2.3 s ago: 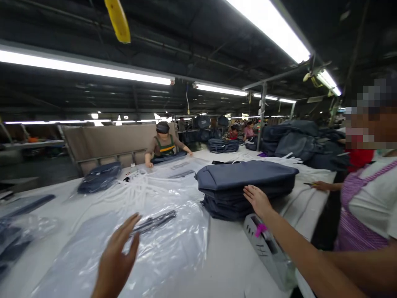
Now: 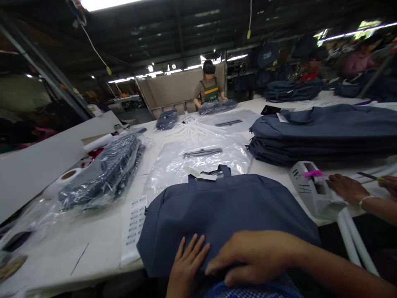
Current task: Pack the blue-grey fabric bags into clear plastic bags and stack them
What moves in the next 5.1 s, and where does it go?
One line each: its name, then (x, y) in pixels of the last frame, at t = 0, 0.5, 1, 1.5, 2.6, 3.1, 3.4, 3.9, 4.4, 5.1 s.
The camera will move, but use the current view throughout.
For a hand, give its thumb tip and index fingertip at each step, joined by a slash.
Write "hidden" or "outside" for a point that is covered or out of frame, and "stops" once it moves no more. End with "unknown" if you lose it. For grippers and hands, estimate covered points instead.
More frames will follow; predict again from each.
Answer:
blue-grey fabric bag: (226, 219) (235, 221) (235, 221) (235, 221) (235, 221) (235, 221) (235, 221) (235, 221) (223, 226) (273, 166)
left hand: (193, 258)/(210, 245) (184, 198)/(178, 184) (202, 167)/(190, 152) (184, 188)/(185, 185) (181, 179)/(180, 176) (209, 173)/(207, 165) (201, 207)/(206, 200) (205, 219)/(210, 212) (216, 225)/(215, 216) (224, 207)/(225, 188)
right hand: (228, 246)/(226, 248) (183, 208)/(185, 212) (183, 209)/(184, 213) (205, 175)/(203, 178) (201, 193)/(194, 179) (198, 199)/(190, 199) (193, 208)/(187, 206) (223, 242)/(212, 241) (253, 256)/(242, 255) (263, 228)/(256, 213)

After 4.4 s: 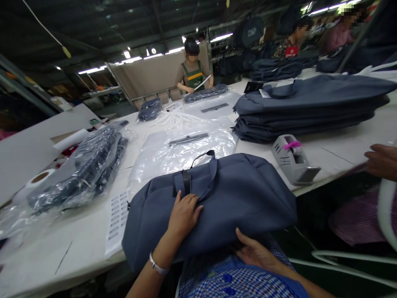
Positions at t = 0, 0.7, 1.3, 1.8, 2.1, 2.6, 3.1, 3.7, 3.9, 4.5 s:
blue-grey fabric bag: (211, 207) (250, 138) (201, 182) (209, 196) (209, 202) stops
left hand: (201, 207)/(201, 199) (195, 183)/(200, 166) (190, 182)/(205, 171) (196, 216)/(202, 216) (196, 208)/(199, 194) (193, 207)/(194, 195) (200, 192)/(203, 181) (182, 166)/(187, 166) (193, 162)/(194, 160) (193, 147)/(193, 154)
right hand: (237, 228)/(227, 230) (237, 198)/(232, 186) (183, 197)/(161, 190) (199, 245)/(180, 235) (200, 160)/(197, 153) (203, 175)/(197, 158) (202, 198)/(203, 198) (183, 165)/(180, 161) (181, 166)/(178, 157) (193, 152)/(189, 150)

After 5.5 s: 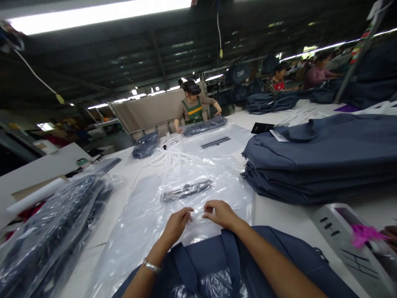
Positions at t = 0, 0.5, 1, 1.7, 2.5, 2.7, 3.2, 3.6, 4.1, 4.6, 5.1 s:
clear plastic bag: (183, 211) (189, 207) (188, 209) (187, 205) (186, 210) (187, 212) (183, 210) (184, 211) (185, 212) (185, 212) (189, 220)
left hand: (189, 214)/(194, 213) (187, 209)/(190, 212) (185, 219)/(187, 216) (174, 189)/(174, 187) (137, 248)/(144, 235) (132, 256)/(135, 251) (131, 265)/(137, 272) outside (116, 288)/(120, 281) (100, 288)/(105, 291) outside
right hand: (203, 216)/(204, 215) (207, 203)/(204, 205) (212, 199)/(207, 196) (197, 217)/(202, 220) (262, 200)/(256, 195) (279, 212)/(275, 214) (279, 215)/(274, 223) unknown

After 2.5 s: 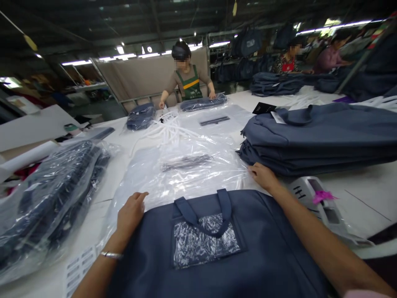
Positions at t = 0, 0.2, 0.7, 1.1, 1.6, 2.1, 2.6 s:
left hand: (142, 202)/(147, 194) (139, 208)/(140, 205) (140, 212)/(144, 218) (122, 246)/(128, 241) (129, 225)/(131, 223) (116, 225)/(119, 228) (105, 240)/(109, 241)
right hand: (251, 172)/(247, 168) (264, 181)/(260, 183) (263, 183)/(258, 189) unknown

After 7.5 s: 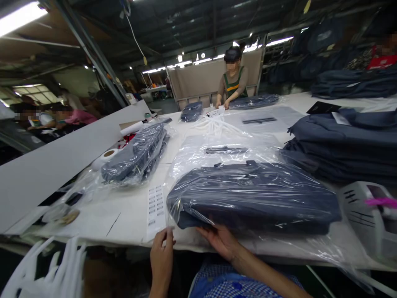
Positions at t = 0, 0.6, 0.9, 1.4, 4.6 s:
blue-grey fabric bag: (251, 199) (253, 194) (254, 193) (254, 193) (225, 188)
clear plastic bag: (251, 196) (253, 192) (254, 191) (255, 191) (237, 188)
left hand: (174, 230)/(173, 228) (166, 198)/(167, 197) (182, 197)/(176, 186) (188, 181)/(190, 178) outside
right hand: (211, 219)/(209, 212) (210, 202)/(209, 194) (211, 198)/(210, 190) (211, 201)/(211, 194) outside

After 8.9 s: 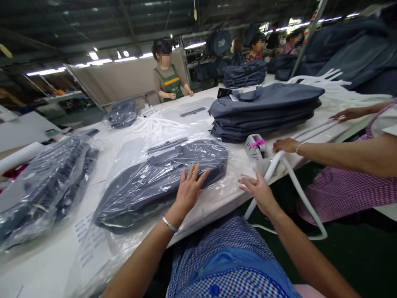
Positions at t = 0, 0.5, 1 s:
left hand: (200, 188)/(208, 170) (205, 176)/(208, 168) (207, 177)/(211, 165)
right hand: (243, 178)/(250, 168) (221, 192)/(220, 187) (233, 192)/(232, 192)

